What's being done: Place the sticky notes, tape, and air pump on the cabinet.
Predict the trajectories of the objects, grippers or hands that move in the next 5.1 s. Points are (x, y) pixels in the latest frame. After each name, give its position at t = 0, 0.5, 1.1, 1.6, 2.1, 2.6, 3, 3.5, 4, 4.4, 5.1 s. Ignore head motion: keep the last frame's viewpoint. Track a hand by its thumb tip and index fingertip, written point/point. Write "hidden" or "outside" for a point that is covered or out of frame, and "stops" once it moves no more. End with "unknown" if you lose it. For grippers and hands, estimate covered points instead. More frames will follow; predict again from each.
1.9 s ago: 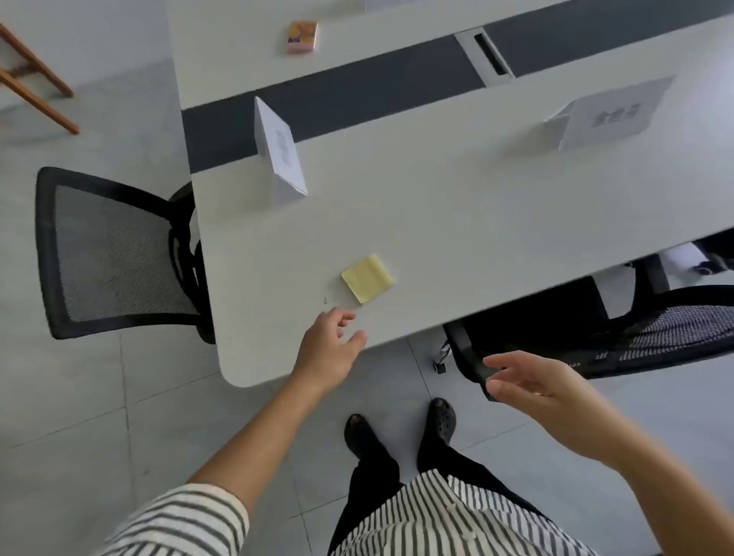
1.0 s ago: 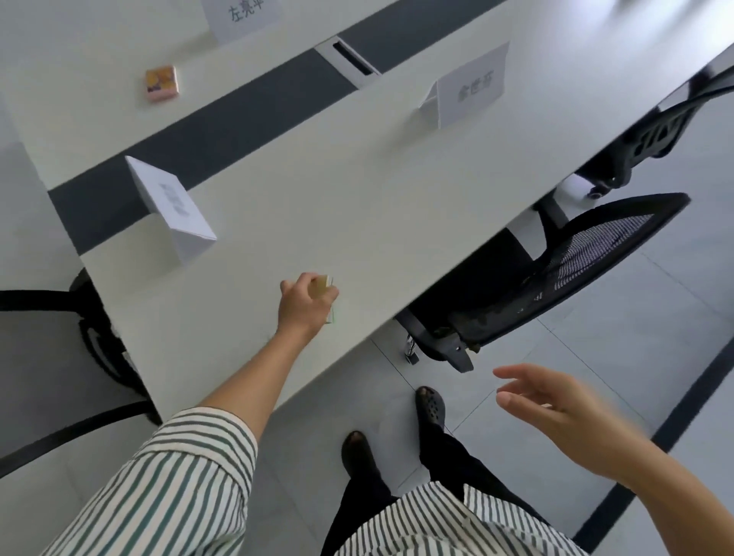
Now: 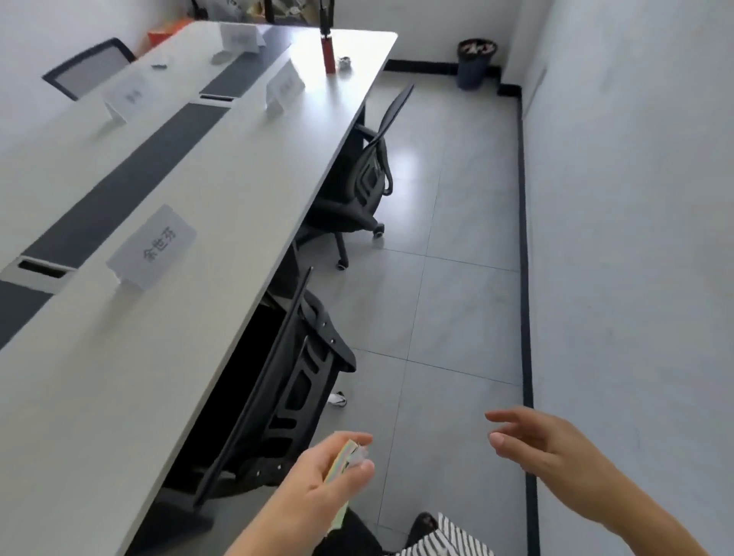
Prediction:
yellow and green sticky note pad: (344, 476) (398, 204) (440, 71) (435, 22) outside outside outside (369, 3) (358, 2) outside (375, 13)
black tape roll in clear wrapper: (345, 63) (345, 63) (345, 63) (345, 63) (345, 63) (345, 63) (345, 63) (347, 63) outside (359, 10) (370, 30)
left hand: (373, 465)/(380, 443) (413, 205)/(413, 213) (447, 75)/(445, 83) (441, 25)/(435, 40) outside outside outside/(374, 10) (360, 13)/(358, 26) (345, 12)/(346, 17) (350, 1)/(352, 22) (367, 29)/(356, 31)
right hand: (488, 442)/(481, 424) (506, 221)/(501, 214) (513, 91)/(509, 90) (486, 32)/(482, 33) outside/(446, 1) outside (353, 33)/(343, 36) (351, 61)/(340, 65) outside (368, 4)/(358, 12) (329, 46)/(322, 47)

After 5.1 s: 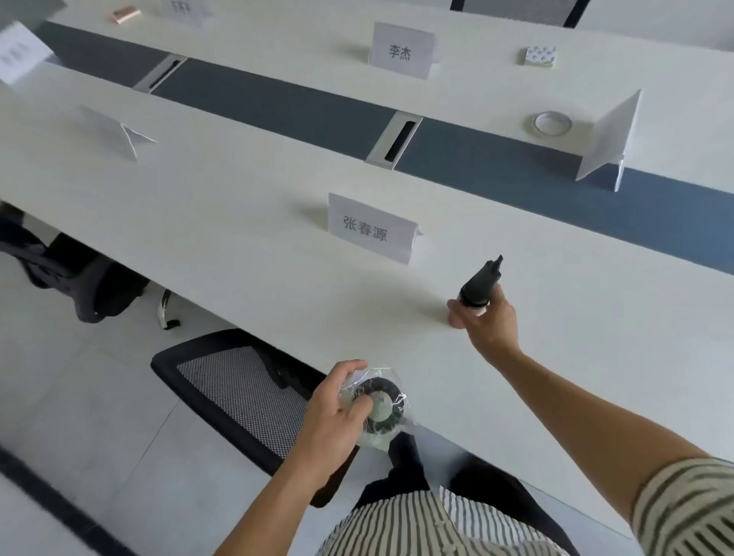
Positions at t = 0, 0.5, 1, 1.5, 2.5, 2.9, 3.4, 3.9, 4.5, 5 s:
yellow and green sticky note pad: (381, 429) (356, 433) outside outside outside outside outside outside outside outside
black tape roll in clear wrapper: (378, 405) (357, 401) outside outside outside outside outside outside outside outside
red and black air pump: (475, 295) (498, 328) (513, 519) outside outside outside outside outside outside outside
left hand: (367, 395)/(373, 362) (354, 393)/(346, 360) outside/(314, 547) outside outside outside outside outside outside outside
right hand: (451, 305)/(472, 291) (476, 336)/(491, 280) (476, 535)/(472, 498) outside outside outside outside outside outside outside

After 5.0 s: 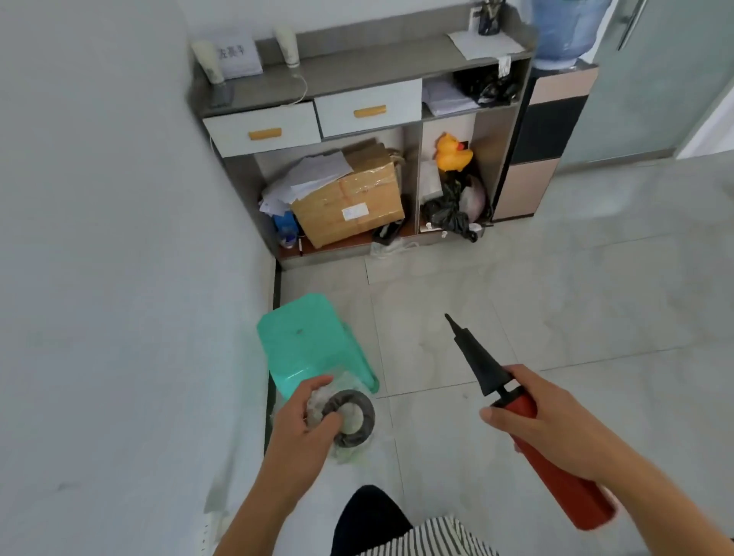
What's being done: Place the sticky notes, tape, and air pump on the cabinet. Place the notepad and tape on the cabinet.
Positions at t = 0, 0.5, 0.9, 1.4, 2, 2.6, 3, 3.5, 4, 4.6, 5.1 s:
yellow and green sticky note pad: (346, 452) (349, 220) (345, 150) (342, 93) (315, 55) (307, 61) (310, 52) (320, 57) (328, 49) (370, 50) (367, 42)
black tape roll in clear wrapper: (349, 417) (350, 202) (365, 129) (341, 84) (316, 46) (306, 54) (310, 43) (339, 45) stops
red and black air pump: (523, 413) (458, 195) (447, 123) (396, 55) (350, 10) (322, 24) stops
left hand: (339, 416)/(340, 382) (345, 201)/(347, 182) (360, 128)/(362, 115) (337, 85)/(336, 71) (312, 48)/(313, 36) (302, 59)/(301, 46) (309, 42)/(307, 41) (318, 52)/(315, 49) (322, 49)/(322, 42) (330, 51)/(331, 46) (332, 51)/(333, 47)
right hand: (479, 412)/(485, 385) (432, 196)/(438, 186) (428, 124)/(433, 117) (381, 58)/(382, 53) (343, 5)/(345, 3) (314, 27)/(319, 20) (319, 19)/(328, 16) (346, 44)/(348, 47) (334, 39)/(335, 42) (377, 46)/(377, 47) (368, 41)/(370, 44)

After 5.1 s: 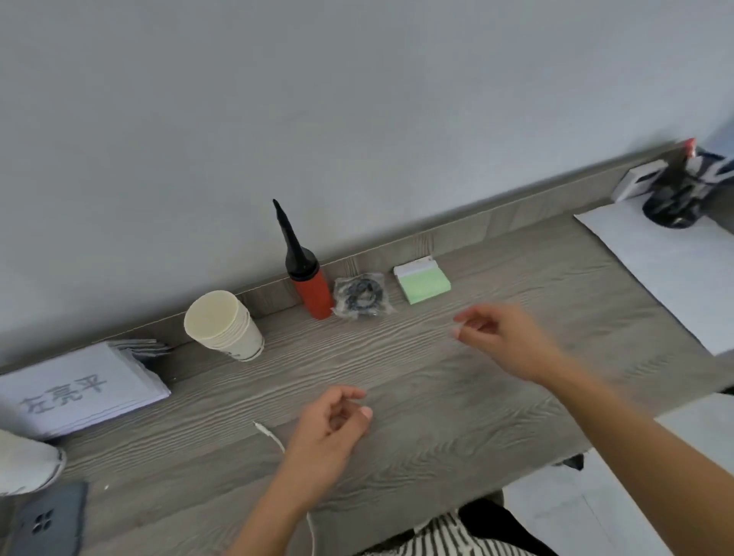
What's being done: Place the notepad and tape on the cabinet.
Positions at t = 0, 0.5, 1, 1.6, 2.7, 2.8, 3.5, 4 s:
left hand: (368, 411)/(371, 398) (554, 509)/(561, 490) outside outside unknown
right hand: (453, 333)/(453, 325) outside outside outside unknown

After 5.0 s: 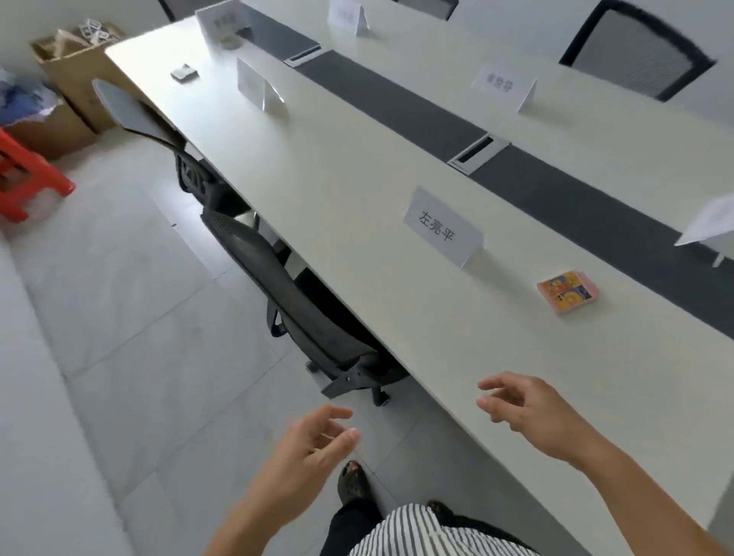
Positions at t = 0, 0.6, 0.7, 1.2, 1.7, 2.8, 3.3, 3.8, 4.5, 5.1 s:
pink cartoon spiral notepad: (568, 291) (568, 291) (561, 289) (574, 308) (520, 306) (117, 318) (61, 199) (8, 118) outside (45, 13)
left hand: (356, 430)/(358, 417) (446, 304)/(448, 295) (447, 301)/(447, 294) (476, 292)/(475, 287) (415, 305)/(415, 296) outside outside outside outside outside
right hand: (477, 400)/(474, 390) (559, 298)/(576, 276) (551, 300)/(558, 264) (556, 304)/(583, 298) (499, 279)/(523, 297) (50, 316)/(105, 321) (8, 188)/(56, 202) outside/(14, 124) outside outside/(44, 11)

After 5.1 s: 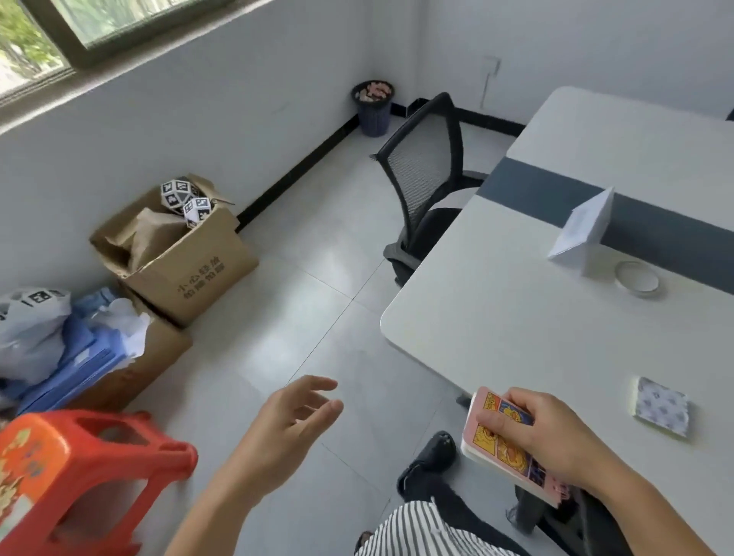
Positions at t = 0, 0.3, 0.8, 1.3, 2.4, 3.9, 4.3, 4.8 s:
pink cartoon spiral notepad: (513, 447) (514, 321) (507, 251) (549, 268) (561, 269) (468, 268) (480, 401) outside
small patterned note pad: (662, 406) (662, 406) (662, 406) (662, 406) (544, 290) (454, 292) (469, 398) outside
thin white tape roll: (638, 277) (638, 277) (638, 277) (638, 277) (638, 277) (557, 401) outside outside
left hand: (341, 401)/(342, 389) (425, 298)/(425, 290) (487, 228)/(483, 243) (548, 246)/(542, 255) (572, 227)/(580, 254) (514, 258)/(497, 270) (555, 409)/(514, 410) outside
right hand: (477, 413)/(499, 434) (495, 291)/(507, 315) (527, 242)/(510, 240) (595, 283)/(586, 294) (586, 258)/(589, 254) (587, 380)/(567, 376) outside outside

